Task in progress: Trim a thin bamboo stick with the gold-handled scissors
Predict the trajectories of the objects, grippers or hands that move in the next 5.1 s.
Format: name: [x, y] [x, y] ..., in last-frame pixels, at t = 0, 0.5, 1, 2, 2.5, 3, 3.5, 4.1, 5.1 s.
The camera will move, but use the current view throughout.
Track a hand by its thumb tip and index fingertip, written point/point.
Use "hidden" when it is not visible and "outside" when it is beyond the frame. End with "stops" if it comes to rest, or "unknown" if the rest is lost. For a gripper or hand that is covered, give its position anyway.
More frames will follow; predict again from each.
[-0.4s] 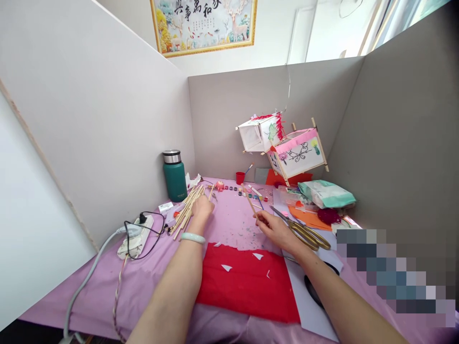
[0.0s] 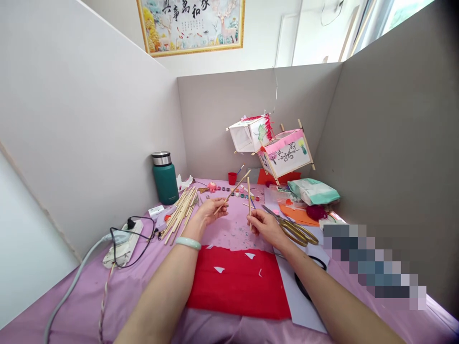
short bamboo stick: [250, 203] [252, 204] [247, 208] stops
long bamboo stick: [234, 188] [239, 198] [245, 200] [247, 203] [244, 203] stops
left hand: [227, 202]/[227, 200] [241, 212]/[241, 208] [246, 220]/[245, 215] [248, 224]/[248, 220] [249, 221]/[249, 220] [248, 212]/[250, 211] [250, 215]/[252, 212] [248, 212]/[252, 210] [247, 212]/[250, 211]
right hand: [248, 217]/[250, 222] [247, 215]/[249, 222] [245, 222]/[247, 225] [245, 226]/[246, 230] stops

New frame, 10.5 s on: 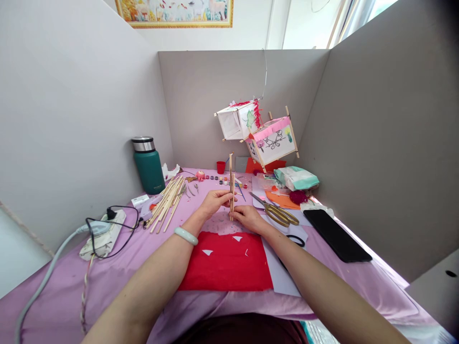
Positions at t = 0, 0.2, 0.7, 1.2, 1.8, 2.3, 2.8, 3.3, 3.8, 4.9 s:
left hand: [234, 195]/[237, 195] [234, 195]/[238, 194] [235, 197]/[238, 194] [235, 196]/[238, 194] [236, 199]/[240, 196] [235, 196]/[238, 194] [237, 198]/[239, 198] [239, 182]/[242, 181] [239, 178]/[242, 182] [237, 178]/[238, 182]
right hand: [230, 214]/[232, 221] [231, 214]/[232, 221] [230, 213]/[232, 221] [231, 215]/[231, 221] [231, 216]/[232, 221] [231, 213]/[232, 218] [230, 215]/[231, 220] [230, 214]/[232, 221] [230, 213]/[232, 221] [272, 202]/[274, 199]

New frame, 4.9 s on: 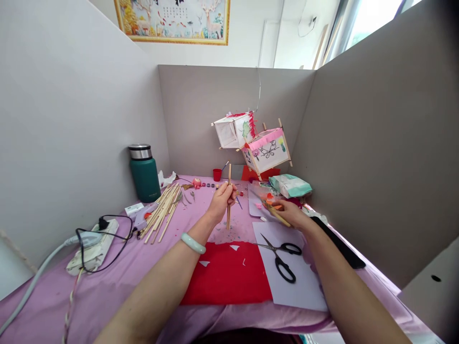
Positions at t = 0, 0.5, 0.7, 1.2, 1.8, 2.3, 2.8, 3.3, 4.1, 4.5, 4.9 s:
short bamboo stick: [229, 205] [229, 205] [229, 205] [229, 206] [230, 207] [228, 185] [181, 214] stops
long bamboo stick: [229, 196] [231, 196] [231, 196] [231, 196] [232, 197] [232, 179] [222, 192] [216, 197] [213, 202] stops
gold-handled scissors: [273, 209] [277, 198] [268, 199] [260, 193] [259, 194] [269, 181] [245, 203] [241, 206] stops
left hand: [234, 186]/[235, 190] [236, 186]/[238, 192] [235, 187]/[236, 193] [237, 188]/[238, 195] [238, 188]/[239, 195] [231, 187]/[231, 184] [222, 197]/[223, 188] [225, 193]/[227, 193] [226, 194]/[225, 198] stops
right hand: [267, 210]/[269, 206] [268, 205]/[266, 189] [267, 211]/[260, 193] [257, 207]/[252, 186] [256, 203]/[252, 186] [260, 188]/[260, 176] [238, 208]/[241, 209] [234, 214]/[236, 213] stops

